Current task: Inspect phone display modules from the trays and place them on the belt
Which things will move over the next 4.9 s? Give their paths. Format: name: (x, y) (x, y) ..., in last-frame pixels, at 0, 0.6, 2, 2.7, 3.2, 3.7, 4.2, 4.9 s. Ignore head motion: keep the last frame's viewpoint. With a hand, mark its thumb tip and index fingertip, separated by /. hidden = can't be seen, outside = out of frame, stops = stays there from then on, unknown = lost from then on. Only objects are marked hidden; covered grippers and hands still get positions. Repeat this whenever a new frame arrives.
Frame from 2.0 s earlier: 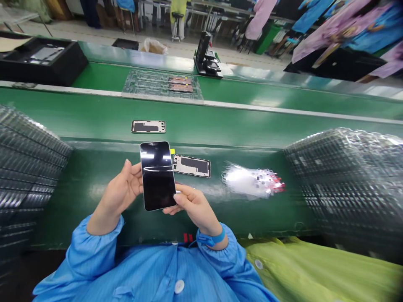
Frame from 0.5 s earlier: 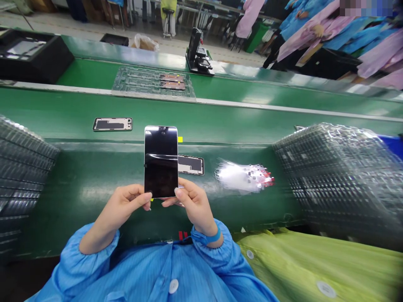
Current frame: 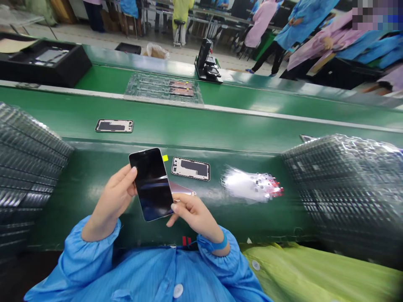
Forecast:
assembled phone with black screen and yellow tab: (152, 184) (164, 213) (40, 106) stops
silver and black phone frame: (115, 126) (115, 126) (84, 113) (121, 174) stops
copper-backed display module with flex cable: (183, 193) (183, 193) (166, 192) (172, 201) (166, 204) (162, 203) (166, 218) (152, 182)
clear protective film: hidden hidden hidden hidden hidden hidden (168, 217) (182, 210)
left hand: (143, 172)/(151, 171) (161, 191)/(169, 194) (97, 118)/(93, 109) (139, 189)/(137, 182) (167, 189)/(172, 184) (168, 190)/(169, 186) (174, 200)/(176, 197) (147, 164)/(147, 165)
right hand: (172, 205)/(162, 203) (186, 178)/(185, 190) (168, 207)/(175, 187) (172, 197)/(177, 195) (184, 177)/(179, 174) (172, 192)/(171, 196) (171, 192)/(165, 190) (209, 225)/(200, 223)

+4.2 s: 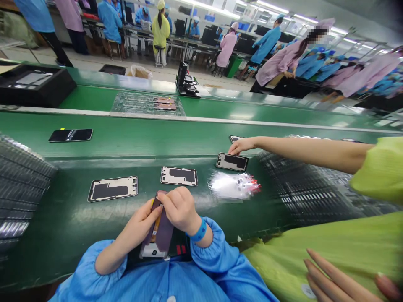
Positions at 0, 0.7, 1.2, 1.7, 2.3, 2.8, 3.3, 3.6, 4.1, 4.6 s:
silver and black phone frame: (179, 176) (179, 176) (179, 176) (179, 176) (174, 175) (147, 205) (150, 221) (151, 183) (171, 198) (175, 205)
copper-backed display module with flex cable: (159, 228) (143, 194) (139, 193) (168, 193) (200, 182) (187, 190) (183, 197) (205, 190) (219, 186) (218, 188)
clear protective film: (161, 226) (172, 215) (232, 186) hidden hidden hidden hidden hidden hidden hidden
left hand: (166, 209)/(167, 206) (137, 177)/(137, 177) (128, 177)/(130, 174) (156, 177)/(161, 178) (167, 185)/(169, 165) (117, 198)/(139, 172) (121, 205)/(146, 181) (152, 197)/(137, 174) (157, 233)/(160, 223) (170, 190)/(189, 191)
right hand: (161, 201)/(156, 200) (198, 227)/(190, 226) (241, 175)/(245, 187) (203, 179)/(183, 197) (212, 169)/(189, 170) (190, 196)/(183, 173) (183, 214)/(179, 182) (207, 198)/(201, 174) (219, 190)/(216, 169) (221, 192)/(214, 171)

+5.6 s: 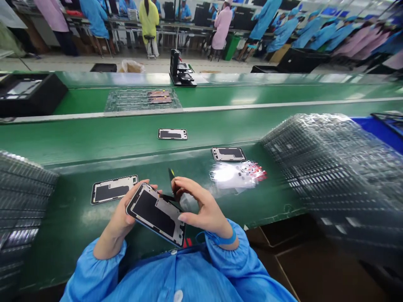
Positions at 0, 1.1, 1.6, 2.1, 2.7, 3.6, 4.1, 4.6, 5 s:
copper-backed display module with flex cable: (178, 191) (169, 207) (171, 204) (172, 206) (166, 208) stops
left hand: (131, 219)/(147, 181) (146, 222)/(154, 183) (141, 217)/(153, 182) (142, 217)/(153, 182) (154, 222)/(157, 184) (154, 225)/(157, 186) (156, 222)/(157, 186) stops
right hand: (179, 220)/(175, 182) (171, 231)/(165, 195) (172, 230)/(166, 195) (175, 230)/(168, 195) (163, 235)/(161, 196) (163, 242)/(161, 198) stops

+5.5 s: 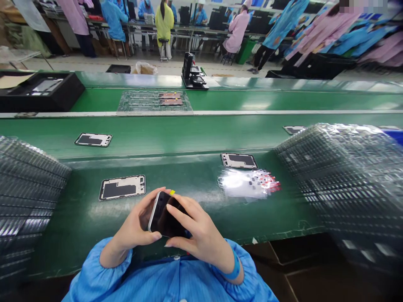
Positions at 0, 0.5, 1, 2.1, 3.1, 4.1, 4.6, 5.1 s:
silver and black phone frame: (169, 218) (167, 221) (166, 217) (177, 177) (173, 185) (167, 180) (173, 176) (175, 176)
copper-backed display module with flex cable: (171, 216) (169, 220) (168, 216) (178, 177) (173, 184) (167, 180) (173, 176) (175, 176)
silver and black phone frame: (94, 140) (94, 140) (94, 140) (46, 137) (110, 173) stops
left hand: (162, 238)/(164, 190) (157, 248)/(164, 194) (153, 239)/(160, 190) (91, 133)/(90, 126) (162, 189)/(169, 184) (153, 190)/(166, 192) (168, 208)/(162, 218) (164, 205)/(159, 219)
right hand: (166, 246)/(167, 206) (166, 249)/(166, 211) (163, 246)/(164, 207) (187, 198)/(185, 180) (168, 197)/(174, 176) (184, 206)/(174, 199) (188, 203)/(179, 194) (191, 200)/(179, 197)

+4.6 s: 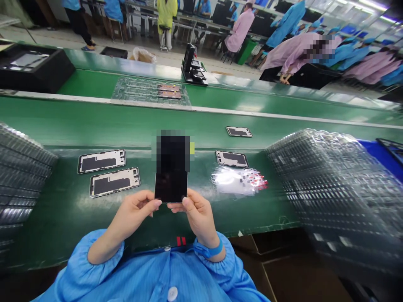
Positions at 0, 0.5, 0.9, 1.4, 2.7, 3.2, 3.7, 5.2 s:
silver and black phone frame: (171, 169) (173, 169) (154, 187) (166, 217) (18, 106) stops
copper-backed display module with flex cable: (171, 169) (173, 169) (154, 187) (166, 217) (18, 106) stops
copper-backed display module with flex cable: hidden hidden hidden hidden outside hidden hidden (164, 204)
left hand: (163, 202)/(156, 211) (158, 199)/(153, 212) (138, 174)/(148, 173) (158, 194)/(161, 202) (100, 118)/(96, 115) unknown
right hand: (183, 197)/(174, 188) (186, 194)/(173, 191) (176, 199)/(169, 213) (187, 186)/(177, 191) (195, 178)/(191, 175) (193, 181)/(187, 179) (187, 184)/(182, 183) (163, 200)/(161, 201)

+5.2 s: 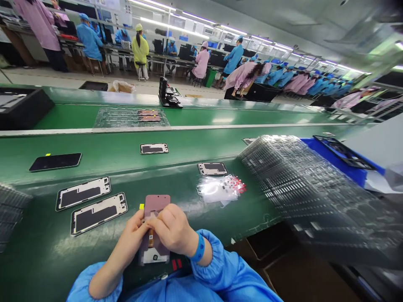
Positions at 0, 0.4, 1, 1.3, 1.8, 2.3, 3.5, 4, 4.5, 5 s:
silver and black phone frame: (154, 148) (154, 148) (154, 148) (154, 148) (125, 151) (105, 147) (146, 232) stops
copper-backed display module with flex cable: (156, 228) (145, 217) (144, 198) (177, 191) (182, 187) (182, 188) (162, 215) (163, 228) (163, 229) (159, 229)
clear protective film: (156, 238) (150, 233) (219, 186) hidden hidden hidden hidden hidden hidden hidden
left hand: (159, 221)/(156, 216) (145, 195)/(144, 204) (136, 182)/(141, 179) (166, 171)/(172, 180) (133, 154)/(124, 139) (104, 145)/(95, 135) (138, 247)/(142, 200) (146, 243)/(146, 200) stops
right hand: (152, 222)/(150, 224) (153, 240)/(150, 242) (226, 179)/(228, 179) (196, 179)/(172, 191) (191, 179)/(171, 181) (189, 177)/(171, 180) (167, 246)/(158, 210) (157, 258)/(153, 217) (156, 259)/(152, 219) (156, 255)/(151, 219)

